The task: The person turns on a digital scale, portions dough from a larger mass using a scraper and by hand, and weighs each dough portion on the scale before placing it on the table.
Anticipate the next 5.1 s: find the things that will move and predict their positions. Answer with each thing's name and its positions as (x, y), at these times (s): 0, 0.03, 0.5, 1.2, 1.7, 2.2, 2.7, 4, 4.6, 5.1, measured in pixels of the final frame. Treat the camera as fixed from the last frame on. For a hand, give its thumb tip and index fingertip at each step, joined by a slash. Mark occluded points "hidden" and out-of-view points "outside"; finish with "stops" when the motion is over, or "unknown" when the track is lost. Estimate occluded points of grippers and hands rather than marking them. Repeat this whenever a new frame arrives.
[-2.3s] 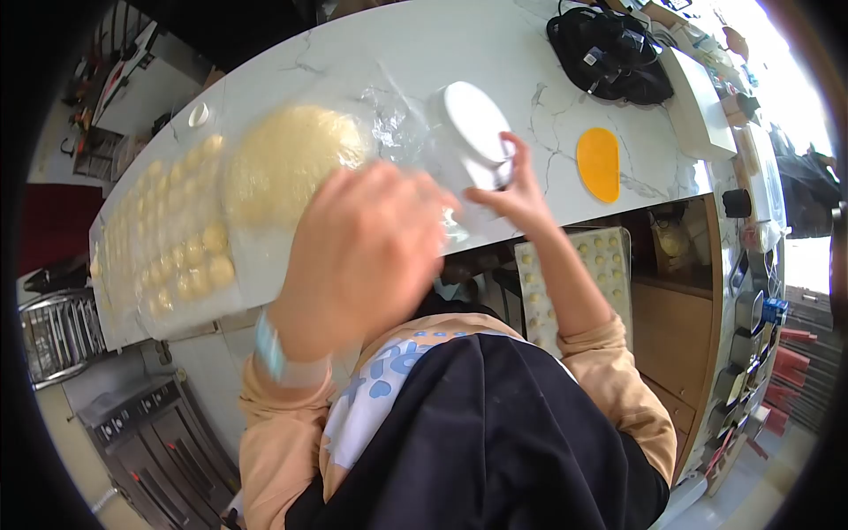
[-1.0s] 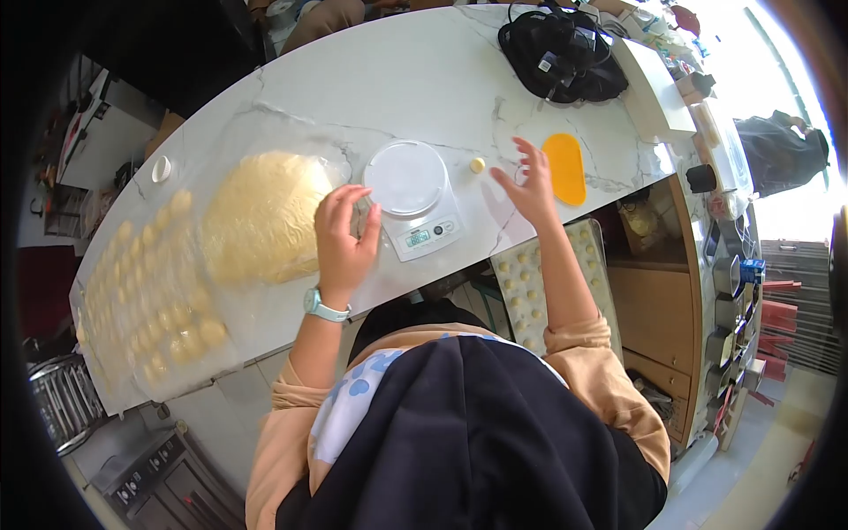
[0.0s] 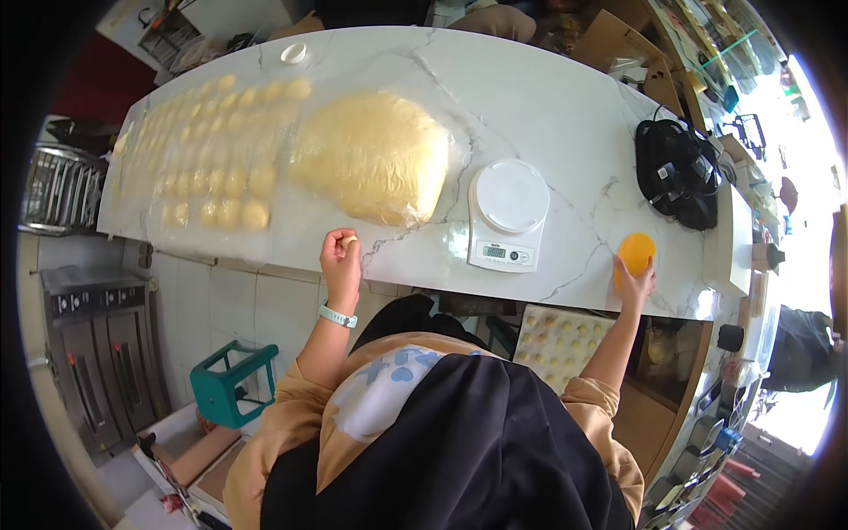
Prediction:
orange dough scraper: (636, 257) (635, 258) (635, 256) (634, 255) (634, 254) (635, 256) (554, 173) (398, 184) (332, 214) (581, 265)
clear plastic wrap sheet: (375, 156) (375, 156) (380, 156) (382, 152) (384, 139) stops
small round dough ball: (348, 241) (349, 241) hidden hidden hidden (521, 185) stops
left hand: (362, 234)/(357, 231) (365, 231)/(360, 229) (414, 239)/(402, 243) (416, 239)/(401, 247) (465, 135)/(464, 133) (463, 211)/(447, 172) (389, 103)/(382, 110) (401, 253)/(396, 231) (367, 267)/(357, 254) (498, 219)/(502, 189)
right hand: (618, 257)/(650, 257) (619, 256)/(650, 257) (616, 255)/(644, 260) (615, 256)/(641, 261) (615, 256)/(640, 261) (617, 255)/(645, 263) (548, 182)/(549, 168) (405, 192)/(406, 176) (349, 248)/(355, 221) (573, 270)/(597, 269)

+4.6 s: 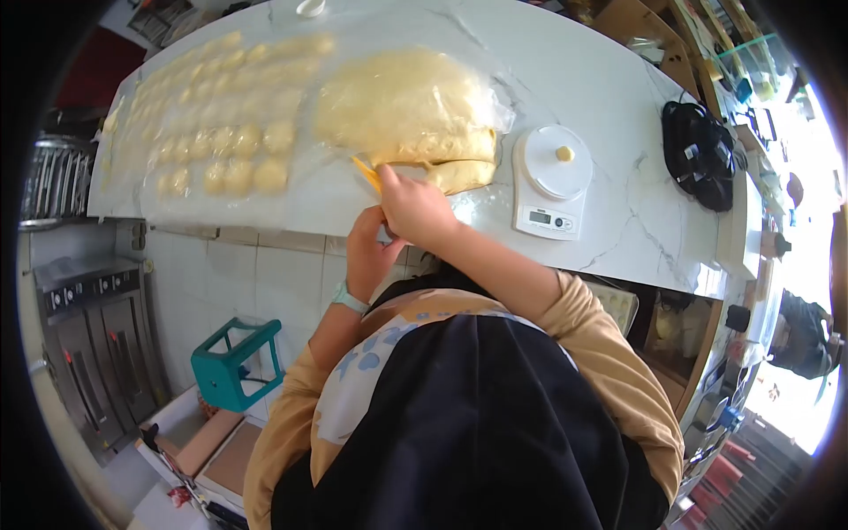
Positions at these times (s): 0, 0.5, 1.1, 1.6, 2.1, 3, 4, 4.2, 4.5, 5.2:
orange dough scraper: (368, 174) (633, 238) (674, 268) (671, 261) (664, 256) (624, 228) (641, 234) (639, 234) (640, 232) (393, 173)
long dough strip: (457, 176) (454, 180) (456, 182) (464, 183) (462, 173) (462, 173) (462, 173) (462, 173) (462, 173) (476, 170)
small round dough ball: (564, 154) (564, 154) (564, 154) (564, 154) (564, 154) (564, 154) (564, 154) (570, 147) (565, 132) (552, 101)
small dough piece: hidden (548, 163) (556, 160) (556, 160) (547, 165) (542, 152) (539, 94) stops
left hand: (404, 233)/(394, 218) (552, 186)/(556, 155) (435, 215)/(425, 185) (447, 221)/(444, 194) (554, 184)/(563, 160) (548, 154)/(542, 154) (555, 185)/(552, 164) (576, 149)/(578, 138) (553, 104)/(560, 97) (421, 221)/(415, 206)
right hand: (388, 211)/(394, 182) (629, 241)/(647, 242) (680, 272)/(688, 276) (676, 264)/(687, 269) (663, 256)/(676, 255) (621, 235)/(639, 231) (647, 234)/(656, 236) (647, 235)/(655, 238) (646, 234)/(653, 236) (420, 193)/(414, 170)

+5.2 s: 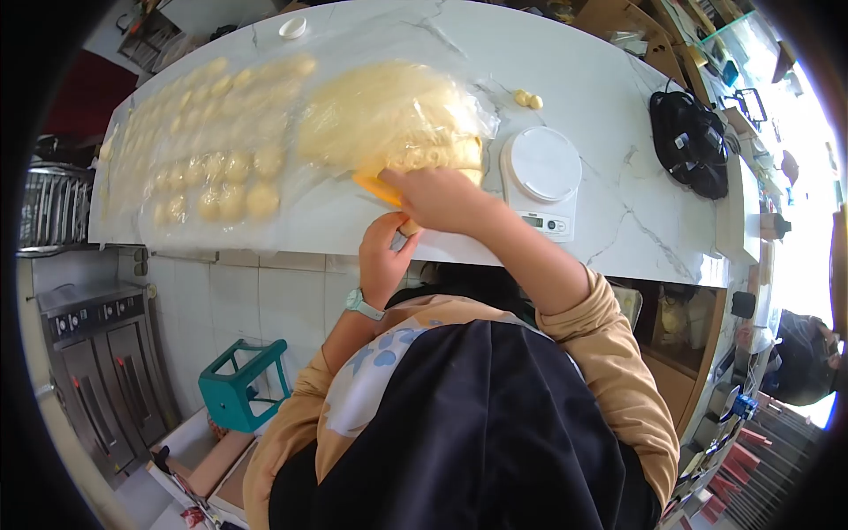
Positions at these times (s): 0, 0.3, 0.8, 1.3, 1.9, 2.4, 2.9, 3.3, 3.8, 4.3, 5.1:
orange dough scraper: (379, 188) (493, 207) (636, 248) (647, 238) (650, 244) (436, 188) (502, 200) (636, 230) (635, 238) (631, 228) (480, 166)
long dough strip: (464, 179) (439, 186) (439, 186) (437, 189) (449, 184) (458, 181) (428, 188) (428, 188) (428, 188) (428, 188) (423, 199)
yellow dough portion: (409, 227) (428, 235) (541, 149) (541, 149) (541, 149) (541, 149) (541, 149) (546, 149) (550, 150) (546, 93) (521, 81)
left hand: (412, 234)/(404, 219) (445, 232)/(431, 210) (488, 214)/(485, 201) (424, 216)/(413, 208) (533, 146)/(554, 134) (422, 225)/(409, 223) (433, 236)/(423, 232) (541, 159)/(544, 147) (501, 187)/(500, 178) (550, 102)/(549, 86) (433, 218)/(412, 193)
right hand: (406, 206)/(400, 184) (487, 223)/(500, 205) (639, 250)/(652, 252) (652, 239)/(663, 242) (655, 248)/(665, 249) (455, 209)/(455, 178) (503, 217)/(520, 197) (634, 237)/(655, 235) (639, 238)/(651, 238) (634, 231)/(645, 232) (498, 180)/(504, 153)

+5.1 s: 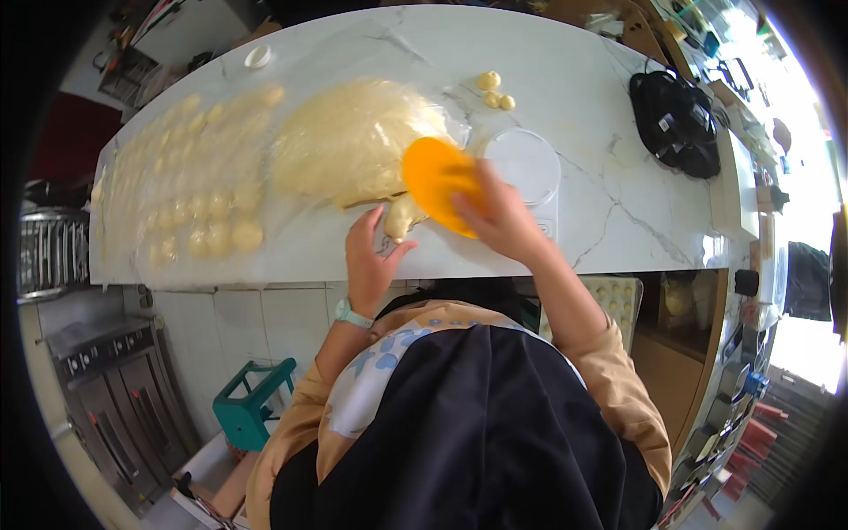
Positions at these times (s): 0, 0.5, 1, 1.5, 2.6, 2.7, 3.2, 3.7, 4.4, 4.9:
orange dough scraper: (445, 184) (425, 216) (620, 233) (622, 234) (618, 225) (618, 225) (617, 225) (387, 181) (589, 203) (630, 230)
long dough strip: (401, 217) (442, 201) (442, 201) (442, 201) (442, 201) (442, 201) (442, 201) (410, 216) (417, 207) (429, 205)
yellow dough portion: hidden (412, 256) (509, 162) (509, 162) (512, 122) (504, 108) (470, 54) stops
yellow dough portion: hidden hidden hidden hidden hidden hidden hidden hidden (512, 176) (533, 168)
left hand: (410, 238)/(385, 216) (425, 254)/(413, 236) (488, 193)/(487, 174) (436, 195)/(430, 185) (517, 131)/(514, 122) (505, 72)/(498, 74) (471, 33)/(459, 45) (411, 232)/(394, 212) (507, 179)/(502, 167) (423, 226)/(402, 203)
right hand: (465, 197)/(469, 167) (444, 229)/(449, 206) (621, 239)/(640, 234) (624, 236)/(637, 236) (621, 228)/(635, 229) (620, 228)/(635, 229) (621, 229)/(633, 228) (413, 196)/(410, 168) (584, 213)/(603, 202) (632, 235)/(647, 228)

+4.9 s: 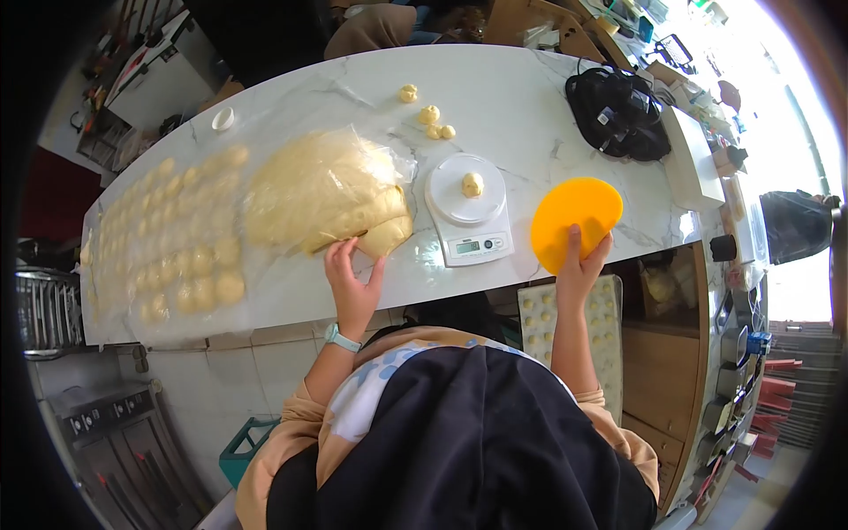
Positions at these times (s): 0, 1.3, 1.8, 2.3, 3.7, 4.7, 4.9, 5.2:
orange dough scraper: (575, 223) (543, 163) (368, 264) (568, 216) (568, 206) stops
long dough strip: (384, 237) (396, 247) (398, 240) hidden hidden (399, 248) stops
yellow dough portion: (472, 185) (472, 185) (472, 185) (472, 185) (472, 185) (468, 184) (473, 107) (481, 126)
left hand: (383, 258)/(361, 239) (391, 286)/(380, 276) (385, 292)/(377, 285) (451, 200)/(452, 181) (448, 169)/(450, 152) (464, 185)/(475, 164) (473, 122)/(476, 107) (479, 132)/(475, 119)
right hand: (577, 226)/(592, 217) (540, 176)/(544, 164) (390, 287)/(389, 270) (568, 227)/(578, 221) (571, 209)/(579, 206) stops

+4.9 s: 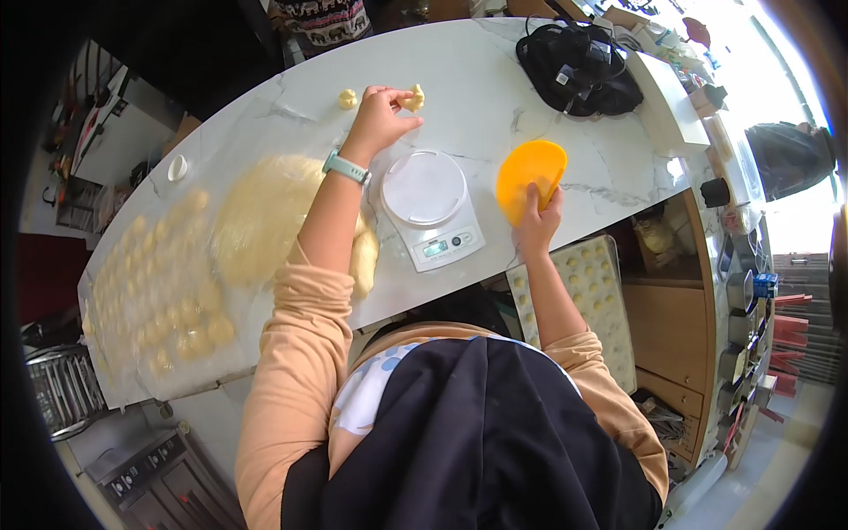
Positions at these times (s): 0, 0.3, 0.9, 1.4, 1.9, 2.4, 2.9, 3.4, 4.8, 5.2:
orange dough scraper: (531, 180) (531, 182) (304, 278) (489, 203) (490, 217) (343, 271) (552, 176) (352, 264) (558, 176) (550, 173)
long dough strip: (364, 262) (364, 262) hidden hidden (361, 255) (358, 251) (352, 254) (364, 245) (427, 209) (427, 209)
yellow dough portion: (413, 98) (427, 115) stops
yellow dough portion: hidden hidden hidden (418, 187) (426, 183) (426, 183) (426, 183) (426, 183) (426, 183) (414, 106)
left hand: (414, 116)/(415, 98) (422, 126)/(417, 112) (364, 298)/(344, 288) (391, 198)/(403, 189) (369, 276)/(351, 280) (355, 292)/(347, 287) (402, 187)/(404, 177) (357, 286)/(345, 285) (412, 207)/(402, 196) (423, 123)/(418, 101)
right hand: (535, 185)/(543, 180) (537, 186)/(544, 180) (339, 288)/(327, 270) (476, 230)/(502, 209) (482, 244)/(493, 226) (369, 286)/(360, 266) (542, 195)/(568, 180) (390, 280)/(375, 252) (555, 185)/(564, 175) (548, 185)/(557, 175)

